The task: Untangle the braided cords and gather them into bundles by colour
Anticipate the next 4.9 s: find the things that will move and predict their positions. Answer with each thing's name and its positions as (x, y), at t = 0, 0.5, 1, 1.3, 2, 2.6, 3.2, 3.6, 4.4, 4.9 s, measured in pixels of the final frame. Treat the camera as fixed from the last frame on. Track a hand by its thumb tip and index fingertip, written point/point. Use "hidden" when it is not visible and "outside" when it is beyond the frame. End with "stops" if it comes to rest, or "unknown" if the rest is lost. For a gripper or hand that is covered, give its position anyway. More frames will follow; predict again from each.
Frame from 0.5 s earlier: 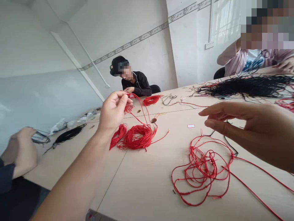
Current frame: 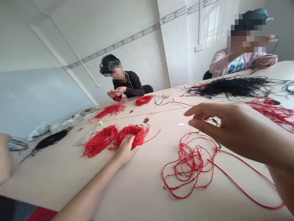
tangled red braided cords: (189, 165) (189, 163) (185, 122) (173, 121) (184, 123) (167, 124) (165, 123) (165, 128) (174, 132) (174, 132)
left hand: (139, 145)/(137, 137) (185, 146)/(181, 152) (171, 115)/(176, 123) (168, 113)/(173, 123) (171, 125)/(180, 110) (169, 113)/(168, 115) (173, 114)/(172, 121) (175, 115)/(174, 124) (173, 124)/(178, 121) (176, 122)/(179, 122)
right hand: (192, 120)/(185, 119) (189, 123)/(185, 122) (183, 122)/(179, 127) (177, 124)/(177, 129) (184, 115)/(192, 125) (178, 122)/(175, 120) (179, 131)/(179, 125) (183, 123)/(182, 126) (181, 121)/(183, 127) (186, 116)/(186, 122)

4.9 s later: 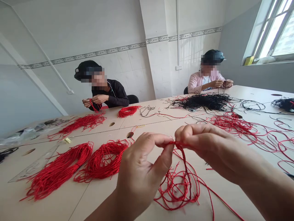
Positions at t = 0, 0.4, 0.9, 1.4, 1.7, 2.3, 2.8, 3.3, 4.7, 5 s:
tangled red braided cords: (180, 172) (174, 175) (180, 174) (174, 171) (179, 175) (177, 173) (183, 174) (181, 174) (178, 174) (174, 178)
left hand: (171, 144)/(175, 145) (171, 144)/(170, 154) (174, 152)/(177, 159) (168, 145)/(171, 151) (172, 150)/(175, 156) (169, 145)/(169, 153) (171, 150)/(177, 148) (168, 148)/(173, 150) (166, 147)/(170, 152) (173, 151)/(173, 158)
right hand: (183, 138)/(183, 145) (180, 151)/(178, 155) (184, 148)/(180, 154) (187, 139)/(185, 146) (184, 144)/(182, 151) (197, 141)/(194, 151) (184, 143)/(175, 148) (187, 151)/(183, 157) (181, 146)/(178, 149) (186, 158)/(174, 155)

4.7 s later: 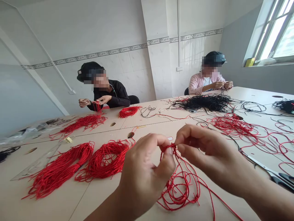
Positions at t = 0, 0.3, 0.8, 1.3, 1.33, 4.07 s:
tangled red braided cords: (179, 173) (175, 177) (177, 178) (173, 178) (173, 178) hidden
left hand: (167, 147)/(171, 152) (174, 150)/(174, 158) (176, 156)/(175, 162) (178, 154)/(178, 162) (179, 154)/(178, 162) unknown
right hand: (182, 146)/(179, 149) (187, 158)/(175, 155) (183, 147)/(181, 153) (183, 153)/(178, 157) (183, 154)/(180, 158) (232, 151)/(224, 146)

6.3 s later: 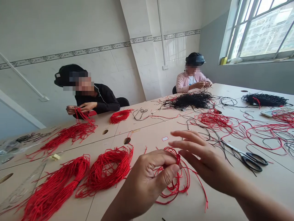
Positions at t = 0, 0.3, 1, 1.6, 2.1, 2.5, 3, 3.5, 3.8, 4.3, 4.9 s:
tangled red braided cords: (177, 172) (177, 173) (175, 169) (181, 172) (176, 171) (173, 172) (174, 172) (172, 169) (171, 169) (179, 171) (181, 175)
left hand: (178, 163)/(177, 178) (175, 162)/(179, 173) (168, 154)/(173, 152) (172, 158)/(179, 155) (166, 152)/(172, 156) (166, 150)/(171, 154) (168, 152)/(175, 153) (165, 143)/(165, 144) (166, 142)/(166, 141) (170, 151)/(177, 150) (178, 149)/(180, 154)
right hand: (181, 151)/(170, 148) (180, 156)/(179, 160) (181, 157)/(178, 150) (178, 155)/(178, 160) (182, 154)/(182, 154) (183, 154)/(183, 162) (178, 157)/(176, 164) (177, 156)/(175, 162) (180, 157)/(177, 159) (175, 149)/(171, 152) (177, 150)/(174, 156)

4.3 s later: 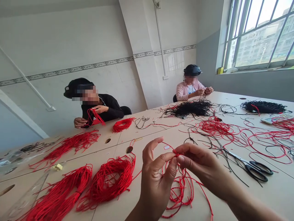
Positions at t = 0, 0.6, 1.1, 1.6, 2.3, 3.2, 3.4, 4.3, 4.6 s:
tangled red braided cords: (181, 178) (182, 181) (178, 178) (170, 173) (172, 174) (169, 170) (167, 168) (173, 171) (175, 172)
left hand: (172, 158)/(178, 158) (179, 156)/(181, 161) (175, 155)/(174, 161) (168, 150)/(168, 157) (172, 154)/(171, 158) (163, 148)/(164, 154) (158, 145)/(157, 151) (170, 150)/(170, 156) (172, 152)/(172, 160)
right hand: (176, 156)/(173, 159) (177, 156)/(176, 163) (174, 154)/(170, 160) (168, 148)/(168, 155) (172, 148)/(176, 151) (176, 146)/(171, 151) (175, 150)/(174, 153) (174, 147)/(172, 151) (177, 146)/(174, 153)

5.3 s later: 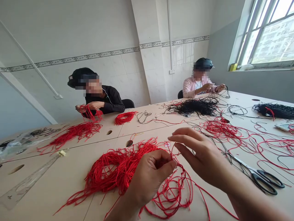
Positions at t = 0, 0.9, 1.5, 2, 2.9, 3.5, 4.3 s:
tangled red braided cords: (177, 181) (175, 179) (176, 181) (175, 181) (171, 177) (169, 180) (166, 178)
left hand: (178, 162)/(173, 168) (169, 155)/(168, 163) (166, 161)/(168, 168) (166, 160)/(167, 167) (165, 152)/(160, 157) (166, 154)/(160, 159) (158, 152)/(153, 155)
right hand: (177, 146)/(167, 146) (178, 145)/(174, 150) (177, 151)/(168, 149) (178, 153)/(169, 158) (167, 149)/(168, 151) (166, 148)/(167, 153) (168, 168)/(166, 164)

